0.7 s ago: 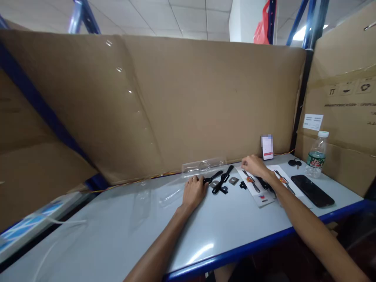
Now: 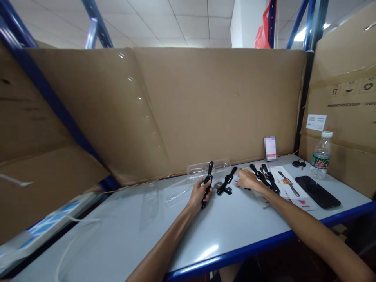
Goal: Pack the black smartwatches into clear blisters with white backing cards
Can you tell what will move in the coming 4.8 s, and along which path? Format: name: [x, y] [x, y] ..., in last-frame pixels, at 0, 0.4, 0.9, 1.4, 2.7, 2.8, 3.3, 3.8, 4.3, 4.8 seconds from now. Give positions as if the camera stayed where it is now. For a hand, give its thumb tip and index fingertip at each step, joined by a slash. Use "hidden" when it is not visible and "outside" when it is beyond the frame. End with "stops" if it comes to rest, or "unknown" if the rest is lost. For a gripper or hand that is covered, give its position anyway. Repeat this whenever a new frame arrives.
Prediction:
black smartwatch: [207, 183] [212, 180] [218, 183] [221, 184] [223, 191] [223, 190] [222, 185] [205, 179] [212, 181] [213, 181]
white backing card with yellow reverse: [258, 192] [258, 192] [258, 192] [258, 192] [258, 192] [258, 192] [258, 192] [258, 192] [258, 192] [261, 174]
small gray watch-face film: [232, 180] [229, 179] [224, 181] [221, 181] hidden hidden hidden hidden hidden hidden
left hand: [213, 179]/[209, 183] [216, 179]/[215, 182] [217, 177]/[219, 188] [223, 183]/[221, 189] [224, 184]/[226, 193] [224, 183]/[226, 193] [223, 184]/[218, 191] [209, 177]/[207, 184] [215, 179]/[212, 188] [217, 179]/[212, 190]

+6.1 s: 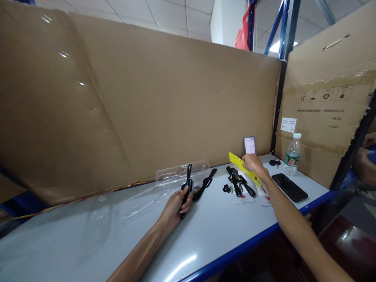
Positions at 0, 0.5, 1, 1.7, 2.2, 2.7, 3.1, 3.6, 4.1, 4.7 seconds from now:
black smartwatch: [187, 186] [191, 187] [201, 194] [204, 196] [205, 197] [204, 201] stops
white backing card with yellow reverse: [244, 169] [259, 179] stops
left hand: [193, 185]/[187, 194] [196, 185]/[190, 195] [206, 191]/[199, 201] [206, 197]/[203, 200] [207, 198]/[202, 200] [207, 200]/[204, 201] [207, 201]/[205, 201] [207, 200]/[205, 202] [205, 200]/[202, 201] [205, 201]/[202, 202]
right hand: [247, 165]/[245, 165] [232, 188]/[230, 185] [230, 183]/[230, 183] [208, 183]/[211, 179] [203, 190]/[202, 190] [203, 193]/[203, 198] [203, 193]/[203, 198] [204, 194]/[201, 196] stops

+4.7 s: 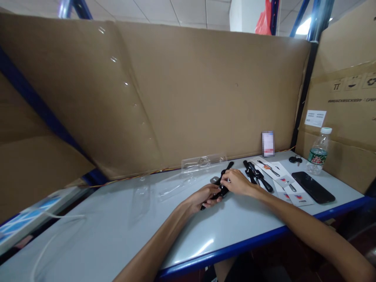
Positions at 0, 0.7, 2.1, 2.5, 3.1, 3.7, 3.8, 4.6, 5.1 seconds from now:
black smartwatch: [222, 190] [223, 190] [222, 192] [222, 191] [223, 185] [223, 187] [222, 188] [234, 176] [244, 177]
left hand: [223, 191]/[220, 191] [223, 190]/[220, 191] [223, 190]/[221, 191] [224, 190]/[223, 190] [223, 187]/[224, 184] [225, 189]/[228, 183] [225, 190]/[226, 186] [226, 182]/[225, 171] [210, 181]/[214, 175]

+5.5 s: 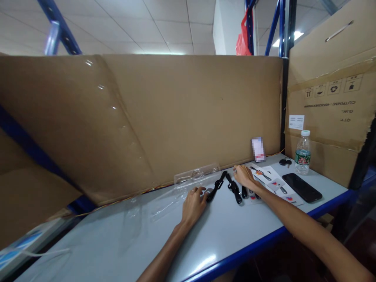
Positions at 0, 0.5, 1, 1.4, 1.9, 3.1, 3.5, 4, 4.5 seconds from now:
black smartwatch: [218, 185] [219, 180] [193, 188] [193, 190] [204, 190] [205, 185] [207, 184] [206, 187] [206, 188]
small black tabbed screen protector: [236, 191] [236, 191] [236, 191] [236, 191] [236, 191] [236, 191] [230, 191] [210, 188] [210, 190]
left hand: [207, 192]/[207, 190] [214, 180]/[214, 181] [195, 183]/[195, 190] [196, 183]/[198, 189] [207, 186]/[208, 193] [209, 188]/[206, 196] [210, 187]/[207, 196] [208, 186]/[210, 195] [211, 188]/[210, 195]
right hand: [235, 174]/[233, 172] [229, 172]/[227, 174] [208, 194]/[214, 189] [208, 197]/[210, 193] [212, 187]/[213, 185] [233, 178]/[235, 180] [233, 190]/[234, 191] [211, 187]/[214, 190] [214, 184]/[221, 189]

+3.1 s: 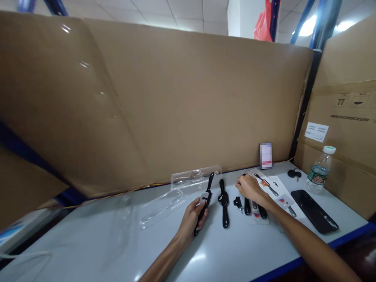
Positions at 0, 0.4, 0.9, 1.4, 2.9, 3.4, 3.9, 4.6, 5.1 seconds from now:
black smartwatch: [206, 201] [207, 201] [207, 203] [207, 205] [214, 213] [214, 215] [214, 215] [212, 216] [213, 218]
small black tabbed screen protector: [237, 202] [231, 201] [210, 198] [210, 200] hidden hidden hidden hidden hidden
left hand: [210, 201]/[205, 207] [211, 199]/[206, 207] [208, 199]/[210, 207] [211, 202]/[209, 206] [219, 209]/[218, 214] [220, 211]/[219, 215] [218, 212]/[220, 213] [216, 215]/[219, 214] [217, 216]/[219, 215]
right hand: [236, 187]/[238, 190] [235, 202]/[235, 202] [211, 197]/[215, 202] [215, 194]/[222, 201] [213, 203]/[214, 208] [214, 204]/[215, 211] [214, 203]/[214, 208] [217, 207]/[213, 212] [217, 207]/[212, 211]

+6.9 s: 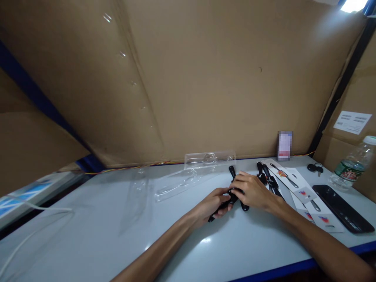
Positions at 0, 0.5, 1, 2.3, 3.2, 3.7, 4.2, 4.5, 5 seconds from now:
right hand: [233, 189]/[230, 192] [234, 190]/[230, 194] [235, 190]/[229, 192] [233, 197]/[232, 196] [238, 201]/[227, 196] [229, 196]/[234, 201] [229, 196]/[235, 201] [229, 193]/[234, 197] [230, 193]/[237, 199]

